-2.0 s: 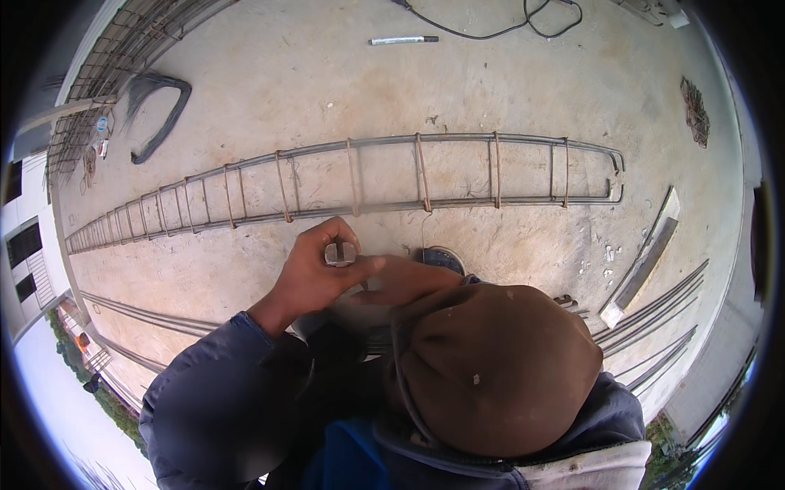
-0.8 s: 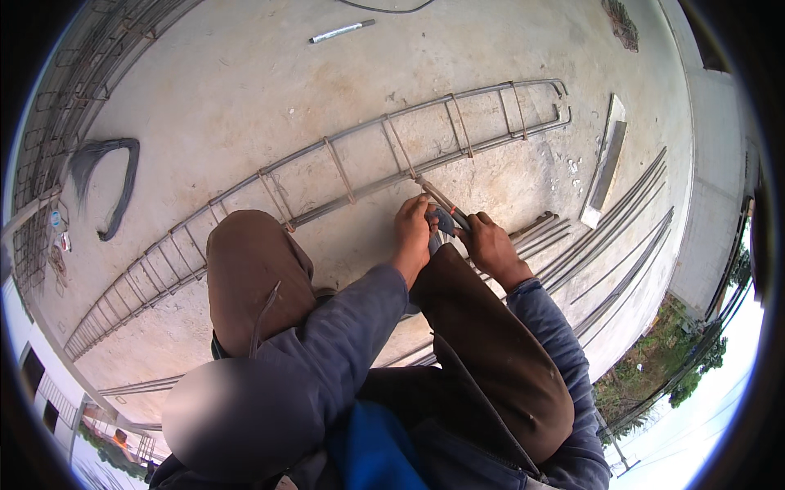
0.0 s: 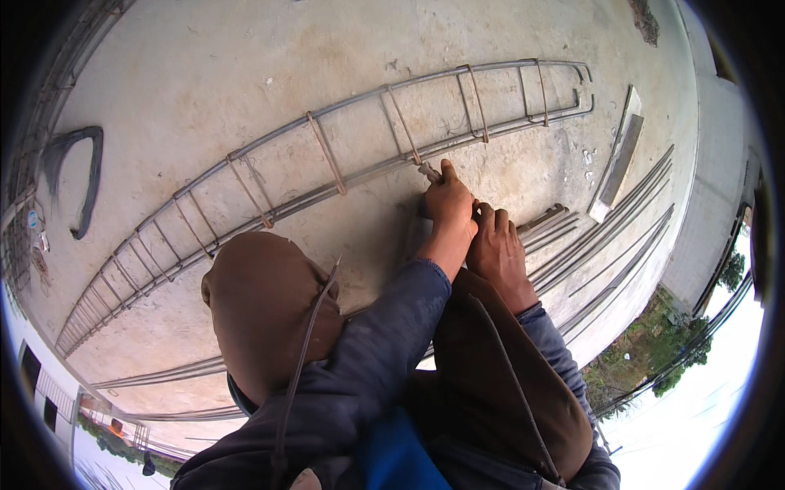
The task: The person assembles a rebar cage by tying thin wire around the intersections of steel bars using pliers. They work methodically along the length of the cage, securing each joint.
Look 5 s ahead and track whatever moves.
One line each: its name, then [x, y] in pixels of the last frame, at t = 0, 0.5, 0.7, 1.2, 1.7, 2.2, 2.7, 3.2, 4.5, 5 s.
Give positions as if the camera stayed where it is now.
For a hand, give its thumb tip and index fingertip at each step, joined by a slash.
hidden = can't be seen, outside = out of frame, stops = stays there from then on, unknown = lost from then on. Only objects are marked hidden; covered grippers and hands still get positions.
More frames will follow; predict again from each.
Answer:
steel tying pliers: [446, 189] [466, 180] [463, 187] [468, 191] [464, 203] [508, 208] [439, 202] [510, 206] [560, 191] [560, 191]
thin piece of tie wire: hidden hidden hidden hidden hidden hidden hidden [472, 193] [475, 150] [473, 153]
left hand: [446, 159]/[457, 181] [477, 153]/[475, 165] [466, 159]/[469, 167] [465, 150]/[467, 168] [469, 161]/[459, 188] [433, 174]/[460, 185] [430, 189]/[442, 181] [467, 185]/[471, 189] [467, 145]/[469, 140] [460, 143]/[465, 143]
right hand: [474, 236]/[481, 211] [495, 193]/[504, 187] [486, 217]/[495, 211] [493, 222]/[506, 209] [471, 245]/[487, 253] [491, 230]/[489, 246] [461, 226]/[475, 226] [518, 213]/[498, 211] [487, 157]/[484, 162] [485, 160]/[483, 169]

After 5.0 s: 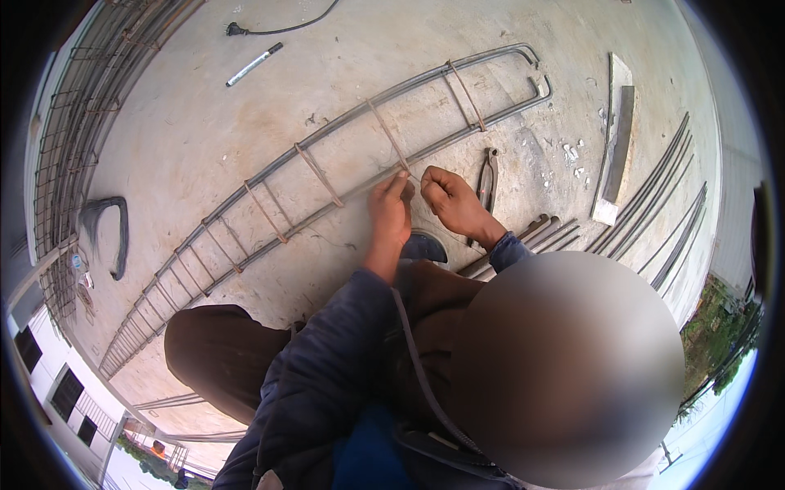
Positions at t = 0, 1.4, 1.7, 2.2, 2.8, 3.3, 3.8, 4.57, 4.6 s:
thin piece of tie wire: [415, 180] [412, 161] [417, 166] [418, 160] [418, 194] [412, 160] [392, 166] [416, 171] [416, 170]
left hand: [402, 173]/[408, 172] [414, 169]/[417, 168] [414, 168]/[418, 166] [416, 168]/[420, 167] [429, 205]/[437, 206] [406, 174]/[404, 161] [370, 171]/[369, 160] [411, 175]/[424, 174] [412, 175]/[425, 175]
right hand: [425, 185]/[427, 195] [418, 139]/[419, 142] [425, 169]/[423, 166] [421, 141]/[419, 150] [422, 188]/[419, 193] [426, 156]/[433, 150] [417, 161]/[417, 163] [476, 209]/[495, 200] [476, 210]/[495, 200]

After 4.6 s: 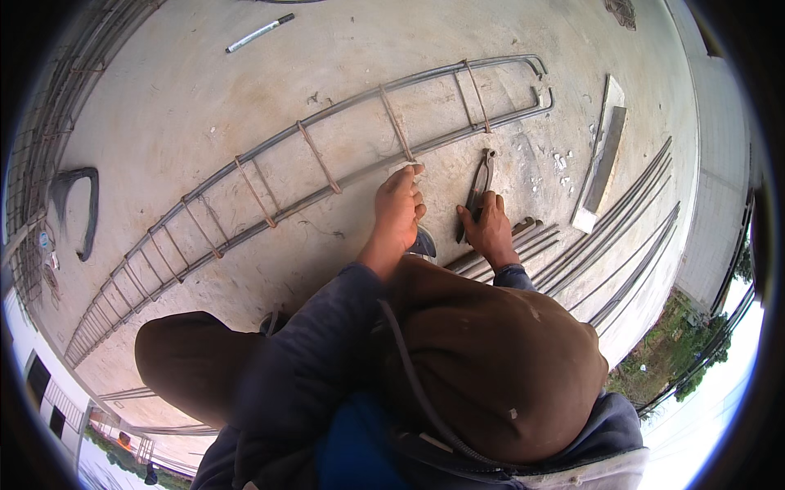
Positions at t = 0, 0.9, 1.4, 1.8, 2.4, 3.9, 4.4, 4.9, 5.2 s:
steel tying pliers: [478, 192] [462, 180] [440, 200] [435, 214] [429, 160] [460, 208] [468, 218] [502, 203] [517, 197]
thin piece of tie wire: [415, 163] [440, 172] hidden hidden hidden hidden hidden [475, 197] [391, 140]
left hand: [410, 168]/[422, 168] [439, 175]/[452, 178] [429, 179]/[453, 177] [452, 165]/[463, 182] [433, 133]/[460, 153] [467, 170]/[471, 182] [461, 181]/[474, 189] [444, 158]/[451, 165] [382, 115]/[383, 122]
right hand: [465, 208]/[483, 200] [494, 199]/[493, 180] [439, 230]/[465, 229] [443, 247]/[451, 246] [477, 156]/[490, 163] [475, 238]/[487, 246] [468, 251]/[471, 240] [497, 229]/[490, 240] [514, 208]/[527, 203]

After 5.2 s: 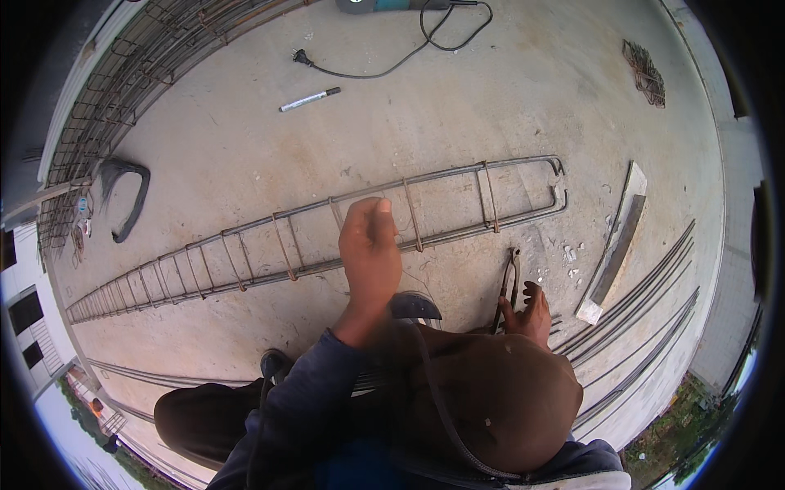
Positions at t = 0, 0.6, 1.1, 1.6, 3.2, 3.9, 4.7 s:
thin piece of tie wire: [395, 227] [383, 185] [393, 185] [392, 186] [310, 162] [303, 120] [306, 155]
left hand: [389, 205]/[391, 209] [384, 190]/[385, 192] [392, 202]/[394, 200] [394, 197]/[393, 188] [383, 176]/[388, 167] [381, 166]/[379, 164] [371, 189]/[369, 188]
right hand: [512, 295]/[525, 290] [386, 179]/[389, 176] [390, 164]/[393, 165] [395, 163]/[403, 165] [391, 182]/[381, 176] [391, 184]/[390, 187] [393, 184]/[390, 191]

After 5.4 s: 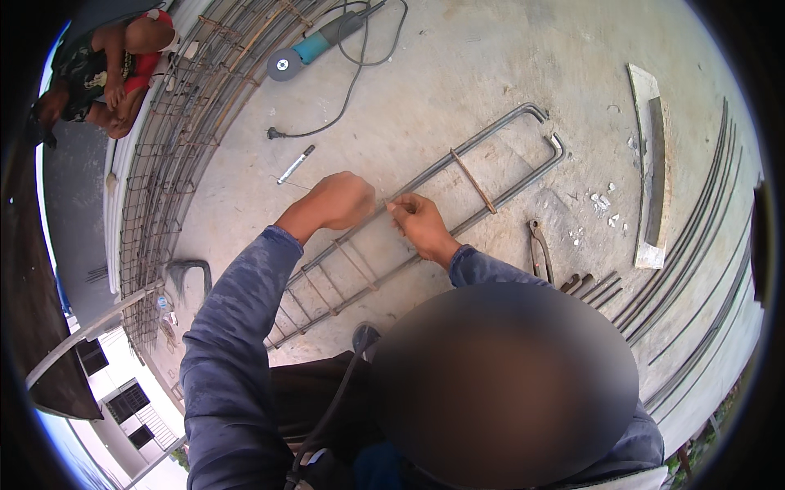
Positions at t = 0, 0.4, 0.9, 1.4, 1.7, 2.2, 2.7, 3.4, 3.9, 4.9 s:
steel tying pliers: [540, 252] [537, 256] [526, 212] [403, 134] [387, 145] [382, 147] [441, 158] [412, 165] [417, 168] [423, 170]
thin piece of tie wire: [309, 190] [362, 155] [345, 141] [356, 115] [342, 130] [347, 84] [478, 29] [434, 42] [457, 44] [466, 58]
left hand: [370, 206]/[368, 202] [370, 119]/[356, 117] [363, 185]/[347, 178] [387, 151]/[396, 154] [374, 156]/[385, 161] [388, 188]/[404, 168] [449, 173]/[444, 172] [441, 172]/[443, 172] [432, 178]/[436, 159] [416, 183]/[432, 150]
right hand: [388, 209]/[389, 208] [524, 273]/[539, 258] [527, 234]/[542, 235] [404, 147]/[410, 135] [387, 155]/[387, 145] [382, 158]/[376, 149] [465, 152]/[462, 138] [400, 147]/[390, 138] [420, 138]/[417, 124] [439, 138]/[441, 133]

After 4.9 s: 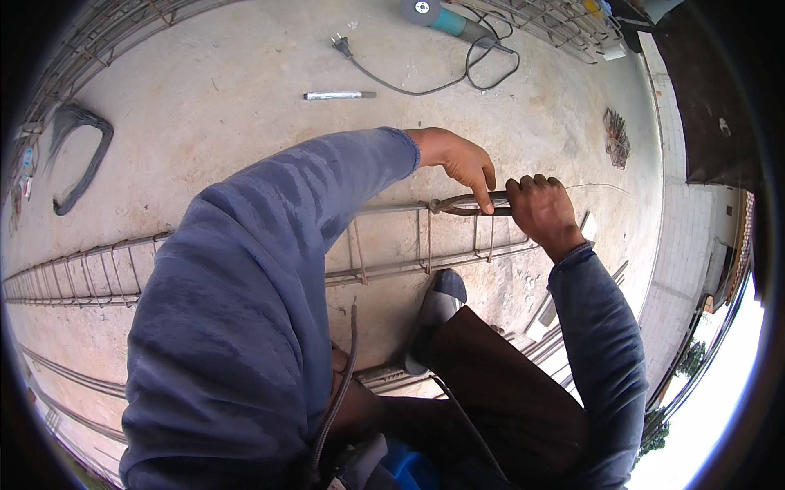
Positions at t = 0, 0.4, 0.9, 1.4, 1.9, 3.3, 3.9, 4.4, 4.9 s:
steel tying pliers: [478, 205] [492, 206] [503, 197] [485, 227] [465, 244] [314, 277] [391, 180] [427, 245] [199, 337]
thin piece of tie wire: [589, 186] [589, 172] [553, 117] [497, 54] [440, 129] [311, 283] [204, 313] [127, 328] [114, 315]
left hand: [489, 217]/[485, 191] [505, 231]/[482, 219] [506, 221]/[497, 206] [498, 64]/[488, 57] [448, 140]/[430, 142] [321, 288]/[299, 281] [195, 330]/[202, 314] [127, 332]/[128, 324] [119, 332]/[120, 320]
right hand: [516, 197]/[519, 195] [513, 201]/[517, 191] [517, 204]/[520, 204] [492, 254]/[503, 252] [469, 274]/[479, 263] [340, 301]/[325, 297] [384, 220]/[382, 206] [404, 242]/[397, 217] [207, 349]/[207, 330]

